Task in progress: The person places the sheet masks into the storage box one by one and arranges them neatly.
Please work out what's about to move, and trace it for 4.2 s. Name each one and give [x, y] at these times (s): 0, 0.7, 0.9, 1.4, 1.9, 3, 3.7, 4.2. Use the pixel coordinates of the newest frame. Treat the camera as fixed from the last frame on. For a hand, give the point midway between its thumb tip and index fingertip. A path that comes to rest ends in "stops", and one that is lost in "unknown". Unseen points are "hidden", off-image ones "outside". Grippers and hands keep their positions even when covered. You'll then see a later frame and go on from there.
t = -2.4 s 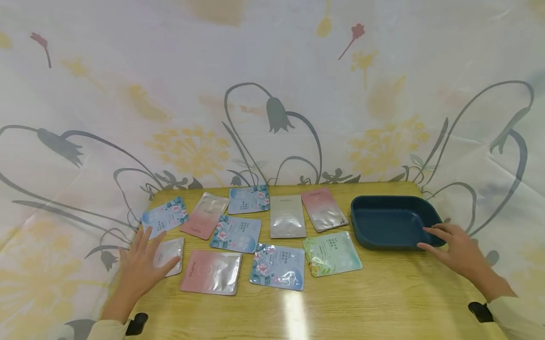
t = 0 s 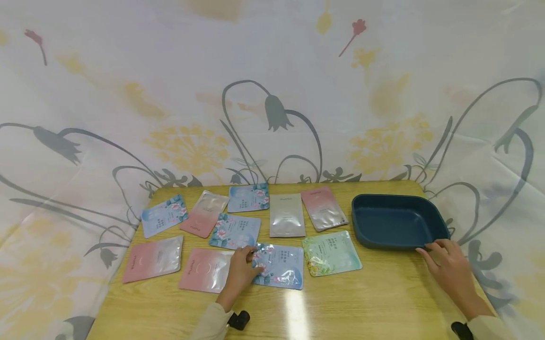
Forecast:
blue floral sheet mask packet: [277, 266] [281, 267] [281, 268] [283, 269] [281, 268] [274, 252] [292, 231] [308, 223]
left hand: [264, 258] [264, 260] [262, 260] [266, 265] [263, 262] [255, 248] [273, 227] [288, 217]
right hand: [423, 251] [421, 249] [419, 249] [418, 249] [418, 249] [414, 247] stops

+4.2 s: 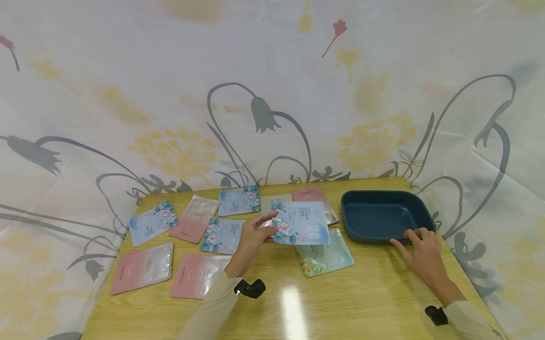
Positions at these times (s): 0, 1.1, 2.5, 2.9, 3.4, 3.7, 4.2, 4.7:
blue floral sheet mask packet: [300, 223] [336, 206] [374, 211] [376, 212] [376, 215] [377, 217] [378, 221] [376, 222]
left hand: [280, 218] [316, 200] [358, 207] [362, 209] [366, 211] [365, 214] [364, 210] [349, 207]

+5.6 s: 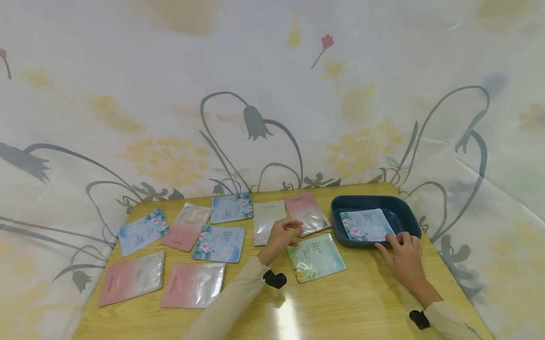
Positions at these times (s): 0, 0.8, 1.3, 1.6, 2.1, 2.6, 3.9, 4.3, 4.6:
left hand: [305, 226] [291, 243] [297, 250] [300, 252] [299, 253] [298, 255] [303, 254] [305, 251] [309, 249]

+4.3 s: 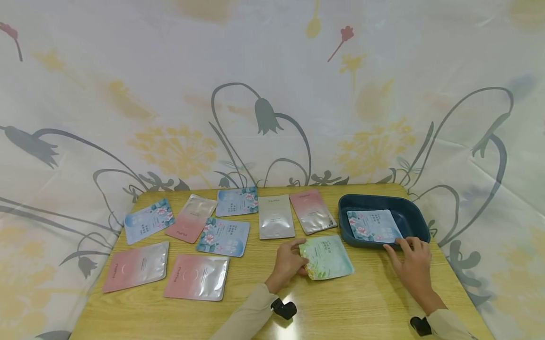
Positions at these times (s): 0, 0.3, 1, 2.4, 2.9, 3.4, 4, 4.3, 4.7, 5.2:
green floral sheet mask packet: [326, 258] [328, 256] [332, 244] [364, 209] [370, 207] [375, 217] [374, 220] stops
left hand: [310, 250] [314, 247] [315, 236] [348, 200] [358, 199] [363, 205] [361, 210] [360, 212] [363, 217] [351, 206]

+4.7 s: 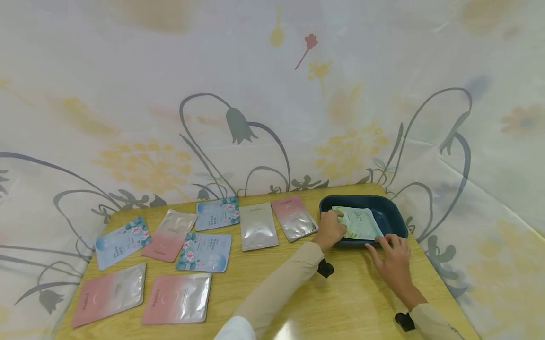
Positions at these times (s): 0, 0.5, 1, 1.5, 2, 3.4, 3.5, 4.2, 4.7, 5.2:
pink and silver sheet mask packet: [294, 218] [294, 218] [294, 218] [294, 218] [294, 218] [294, 222] [294, 222] [297, 227] [298, 219] [311, 217]
left hand: [345, 219] [332, 209] [307, 205] [292, 217] [286, 229] [291, 232] [291, 233] [289, 231] [287, 223] [296, 219]

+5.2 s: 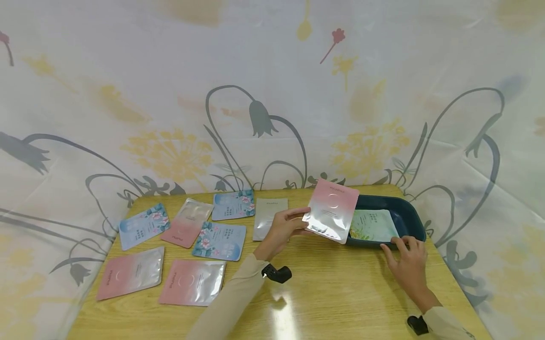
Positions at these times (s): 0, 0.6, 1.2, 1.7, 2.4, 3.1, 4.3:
pink and silver sheet mask packet: [330, 211] [340, 211] [351, 208] [357, 207] [367, 211] [373, 220] [373, 228]
left hand: [311, 215] [318, 211] [329, 205] [335, 201] [350, 200] [359, 211] [351, 212]

